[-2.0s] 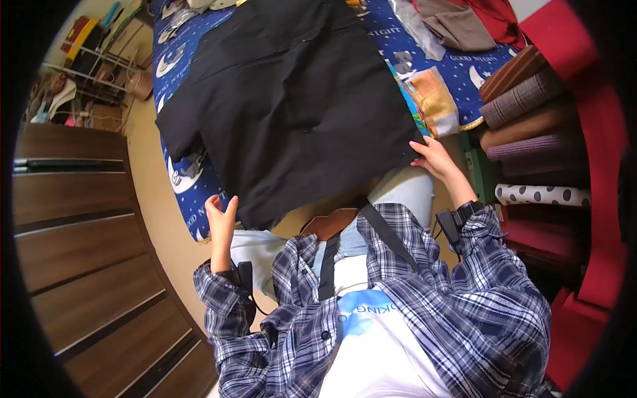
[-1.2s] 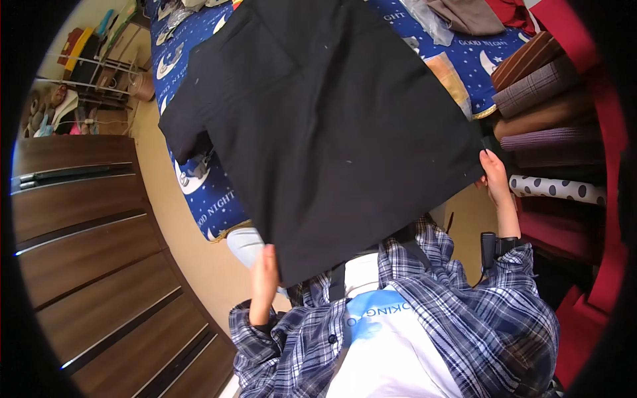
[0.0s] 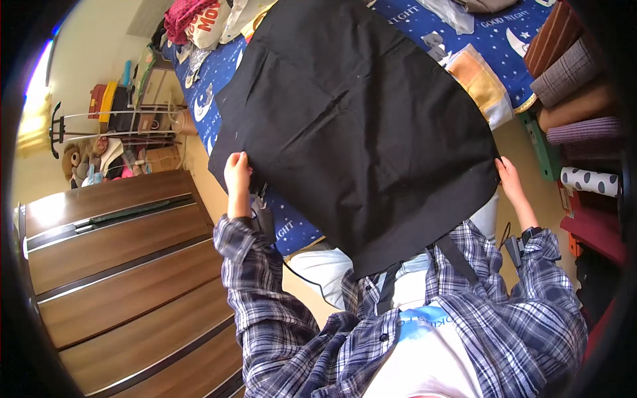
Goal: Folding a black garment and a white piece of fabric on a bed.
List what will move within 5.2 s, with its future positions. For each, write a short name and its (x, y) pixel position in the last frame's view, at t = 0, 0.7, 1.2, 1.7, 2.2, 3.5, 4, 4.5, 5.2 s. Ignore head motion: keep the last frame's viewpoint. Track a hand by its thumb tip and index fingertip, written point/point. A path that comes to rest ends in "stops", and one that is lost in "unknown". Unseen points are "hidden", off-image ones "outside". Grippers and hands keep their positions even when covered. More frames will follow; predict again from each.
large black fabric piece: (353, 124) (357, 123) (360, 125) (360, 126) (357, 129) (369, 122) (376, 119) (372, 185) (376, 179)
left hand: (244, 153)/(248, 157) (242, 141)/(236, 148) (232, 143)/(232, 147) (228, 137)/(225, 140) (216, 129)/(217, 135) (323, 208)/(312, 206) (379, 235)/(383, 234) (314, 252)/(303, 235) (341, 275)/(341, 266)
right hand: (496, 160)/(494, 166) (498, 163)/(495, 169) (502, 167)/(496, 168) (511, 185)/(507, 184) (521, 194)/(521, 192) (508, 156)/(504, 156) (518, 146)/(513, 151) (567, 113)/(551, 107) (561, 121)/(550, 109)

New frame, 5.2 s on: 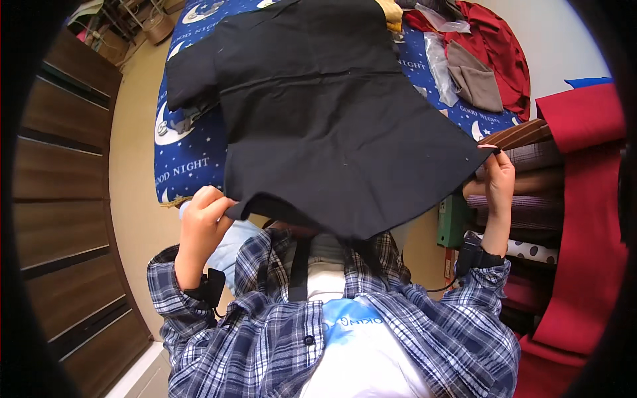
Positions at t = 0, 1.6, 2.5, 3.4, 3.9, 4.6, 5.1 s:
large black fabric piece: (328, 114) (334, 136) (320, 136) (324, 133) (328, 139) (332, 151) (325, 150)
left hand: (224, 214)/(231, 201) (181, 221)/(185, 203) (220, 101)/(214, 102) (262, 201)/(258, 206) (259, 205)/(266, 211) (278, 222)/(283, 222) unknown
right hand: (487, 155)/(480, 145) (529, 156)/(523, 155) (408, 95)/(413, 87) (429, 171)/(427, 173) (453, 162)/(446, 162) (339, 221)/(331, 196) (415, 172)/(432, 154)

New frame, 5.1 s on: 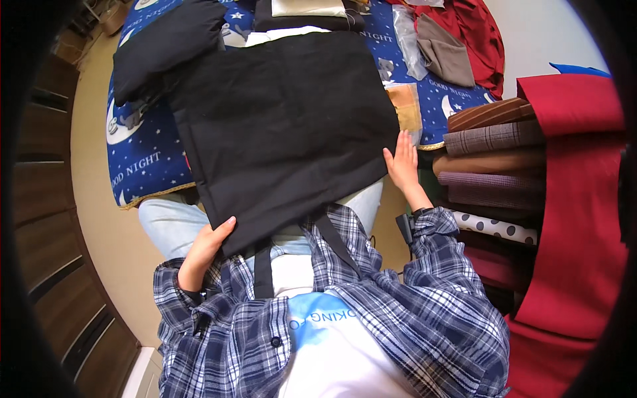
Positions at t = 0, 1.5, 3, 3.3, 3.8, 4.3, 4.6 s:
large black fabric piece: (284, 131) (273, 135) (272, 121) (276, 122) (274, 130) (286, 130) (285, 126)
right hand: (383, 150)/(401, 130) (275, 89)/(279, 61) (165, 185)/(161, 173) (215, 214)/(216, 177) (322, 134)/(322, 117) (409, 154)/(404, 157) (402, 130)/(399, 118)

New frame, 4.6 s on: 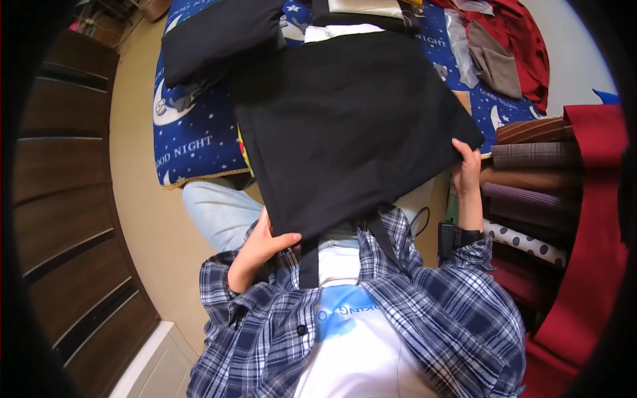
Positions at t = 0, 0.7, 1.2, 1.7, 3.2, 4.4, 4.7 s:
large black fabric piece: (343, 127) (309, 124) (310, 126) (308, 129) (331, 104) (317, 124) (319, 123)
left hand: (298, 236)/(286, 198) (308, 222)/(304, 201) (308, 229)/(305, 202) (304, 214)/(305, 201) (268, 277)/(279, 264) (239, 169)/(232, 171) (239, 168)/(234, 169)
right hand: (454, 141)/(451, 129) (307, 216)/(277, 195) (320, 217)/(284, 198) (339, 218)/(313, 192) (447, 56)/(402, 38) (392, 57)/(396, 54) (400, 52)/(403, 50)

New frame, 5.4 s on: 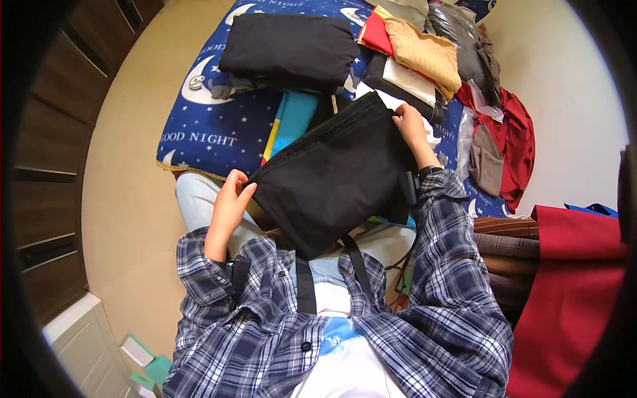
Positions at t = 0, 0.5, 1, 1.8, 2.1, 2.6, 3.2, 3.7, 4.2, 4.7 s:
left hand: (253, 186)/(246, 185) (254, 183)/(247, 183) (252, 185)/(243, 179) (256, 186)/(247, 181) (261, 181)/(254, 178) (253, 177)/(248, 184) (248, 174)/(244, 182) stops
right hand: (393, 118)/(397, 110) (398, 103)/(396, 98) (386, 112)/(388, 107) (389, 96)/(392, 94) (383, 103)/(383, 98) (374, 104)/(375, 88) (345, 207)/(345, 180) (403, 167)/(414, 157) (340, 222)/(332, 198) (326, 227)/(312, 220)

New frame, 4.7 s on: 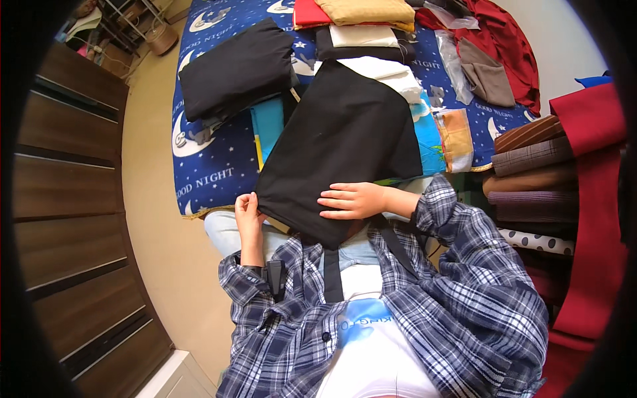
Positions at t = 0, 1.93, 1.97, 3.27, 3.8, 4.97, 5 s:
large black fabric piece: (331, 152) (316, 140) (318, 139) (318, 144) (322, 144) stops
left hand: (252, 194)/(254, 196) (253, 169)/(259, 165) (257, 173)/(262, 170) (256, 181)/(271, 195) stops
right hand: (343, 212)/(325, 212) (417, 155)/(409, 148) (410, 164)/(404, 159) (336, 131)/(336, 115) (330, 128)/(332, 125) (314, 171)/(315, 165) (314, 170)/(316, 165)

